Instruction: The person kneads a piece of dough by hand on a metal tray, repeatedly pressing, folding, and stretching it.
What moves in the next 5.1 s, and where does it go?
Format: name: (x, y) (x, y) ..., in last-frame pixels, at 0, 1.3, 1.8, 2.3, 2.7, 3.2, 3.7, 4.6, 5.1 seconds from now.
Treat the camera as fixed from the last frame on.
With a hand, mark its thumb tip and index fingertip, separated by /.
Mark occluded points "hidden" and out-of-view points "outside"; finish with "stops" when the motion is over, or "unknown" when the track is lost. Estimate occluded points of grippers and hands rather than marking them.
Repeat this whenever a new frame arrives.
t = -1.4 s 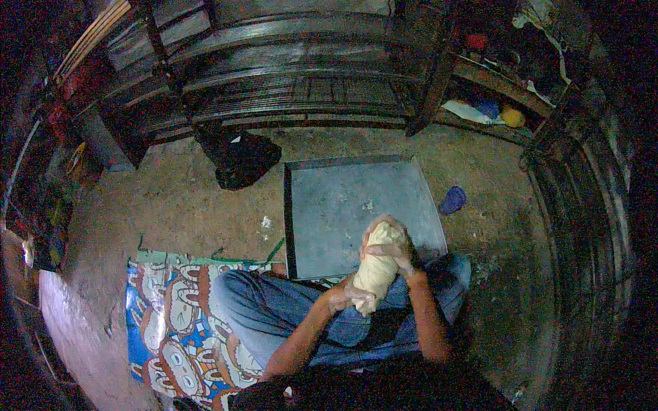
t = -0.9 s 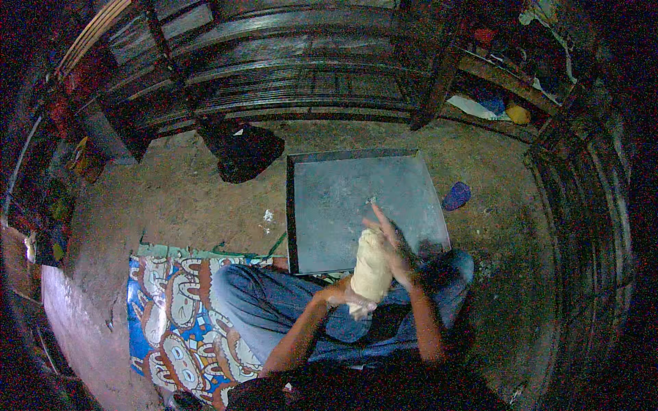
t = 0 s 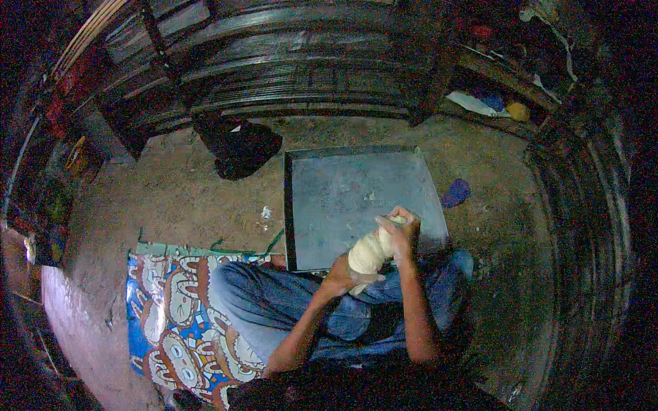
pale yellow dough: (372, 251) (379, 244) (383, 275) (389, 272) (372, 262) (379, 259) (378, 276) (390, 217) (389, 211)
left hand: (379, 276)/(366, 255) (385, 276)/(371, 251) (363, 296)/(383, 287) (391, 299)/(392, 283) (376, 280)/(365, 258) (359, 271)/(380, 271) (359, 265)/(383, 264) (380, 260)/(384, 251) (380, 259)/(385, 257)
right hand: (377, 217)/(388, 221) (368, 231)/(394, 210) (397, 254)/(397, 224) (383, 242)/(390, 232) (366, 231)/(379, 230) (391, 237)/(394, 204) (387, 248)/(396, 234) (393, 166)/(393, 169) (390, 144)/(388, 146)

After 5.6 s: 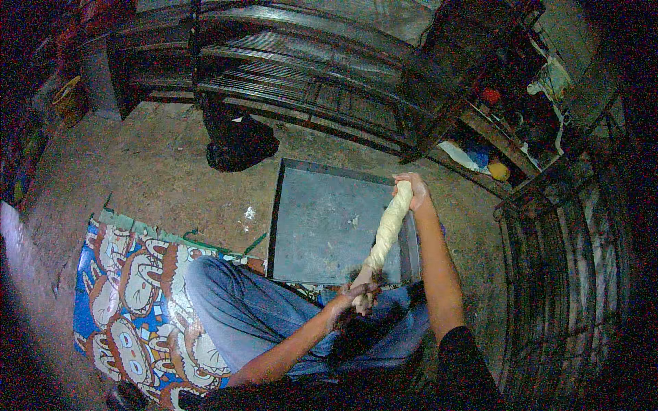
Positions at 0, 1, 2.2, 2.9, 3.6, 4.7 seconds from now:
pale yellow dough: (385, 238) (398, 237) (386, 230) (341, 254) (351, 266) (346, 268)
left hand: (370, 285)/(371, 285) (381, 297)/(384, 297) (342, 266)/(368, 278) (314, 258)/(340, 249) (334, 275)/(350, 270) (355, 289)/(347, 263)
right hand: (398, 173)/(397, 177) (417, 164)/(417, 168) (418, 158)/(418, 160) (329, 278)/(334, 245) (392, 268)/(389, 257) (373, 239)/(366, 230)

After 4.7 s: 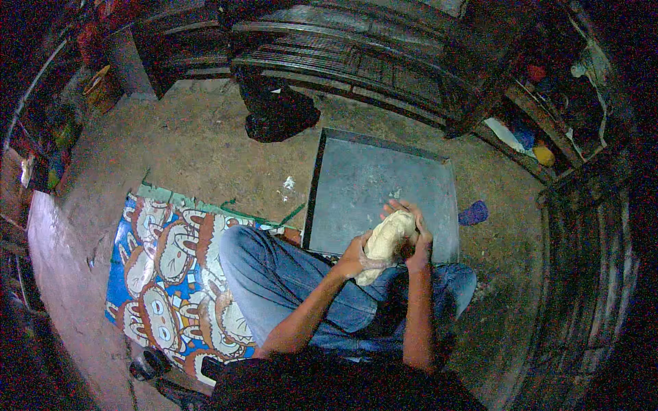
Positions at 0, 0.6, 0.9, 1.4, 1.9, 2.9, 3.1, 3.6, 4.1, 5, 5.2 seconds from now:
pale yellow dough: (385, 242) (388, 236) (396, 235) (408, 236) (410, 229) (401, 225) (396, 237) (408, 240) (415, 239) (388, 256) (390, 255)
left hand: (392, 265)/(386, 237) (396, 253)/(391, 242) (401, 253)/(394, 247) (408, 264)/(409, 255) (405, 265)/(411, 249) (359, 249)/(406, 254) (378, 279)/(394, 271) (402, 275)/(406, 269) (374, 240)/(412, 258) (354, 228)/(383, 224) (371, 232)/(365, 213)
right hand: (414, 214)/(407, 204) (390, 218)/(387, 219) (392, 209)/(390, 212) (409, 197)/(408, 204) (418, 180)/(420, 186) (412, 170)/(404, 163) (407, 174)/(406, 174) (425, 184)/(419, 183) (444, 190)/(434, 175) (386, 269)/(387, 254) (385, 267)/(382, 256)

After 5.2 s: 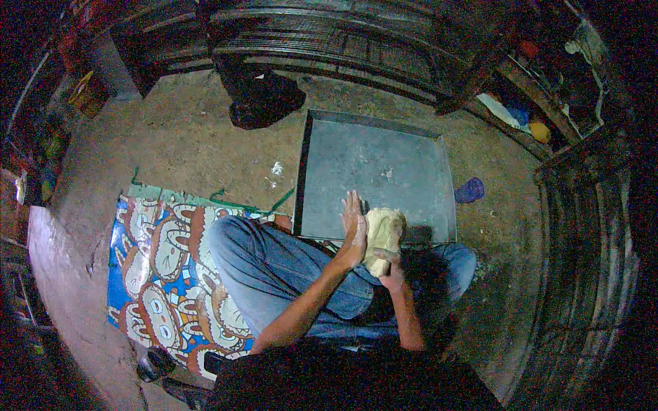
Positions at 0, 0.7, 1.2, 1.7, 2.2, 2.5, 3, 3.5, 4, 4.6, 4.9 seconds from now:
pale yellow dough: (382, 236) (375, 203) (369, 207) (372, 200) (367, 202) (363, 196) (367, 198) stops
left hand: (360, 214)/(354, 194) (365, 216)/(363, 201) (363, 216)/(368, 185) (357, 207)/(359, 181) (367, 178)/(364, 164) (359, 176)/(358, 155) (362, 170)/(358, 146) (357, 154)/(349, 142) (370, 173)/(358, 156) (363, 176)/(358, 165) (348, 161)/(347, 153)
right hand: (379, 249)/(376, 238) (376, 226)/(373, 187) (376, 221)/(374, 186) (371, 191)/(380, 176) (368, 196)/(378, 178) (364, 192)/(375, 173) (385, 166)/(399, 161) (377, 171)/(384, 159) (376, 165)/(380, 150) (382, 171)/(389, 164) (375, 182)/(383, 174)

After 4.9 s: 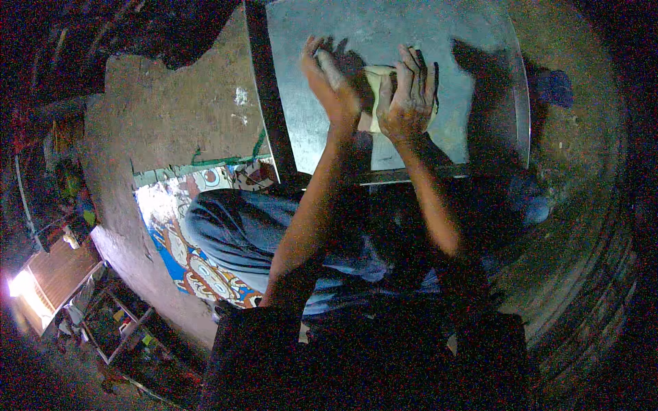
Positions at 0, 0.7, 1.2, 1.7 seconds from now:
pale yellow dough: (387, 99) (403, 95) (391, 95) (390, 88)
left hand: (330, 53)/(328, 38) (366, 33)/(348, 6) (343, 26)/(344, 31) (362, 45)/(366, 72)
right hand: (389, 74)/(400, 59) (426, 76)/(436, 97) (379, 63)/(389, 71) (398, 38)/(414, 51)

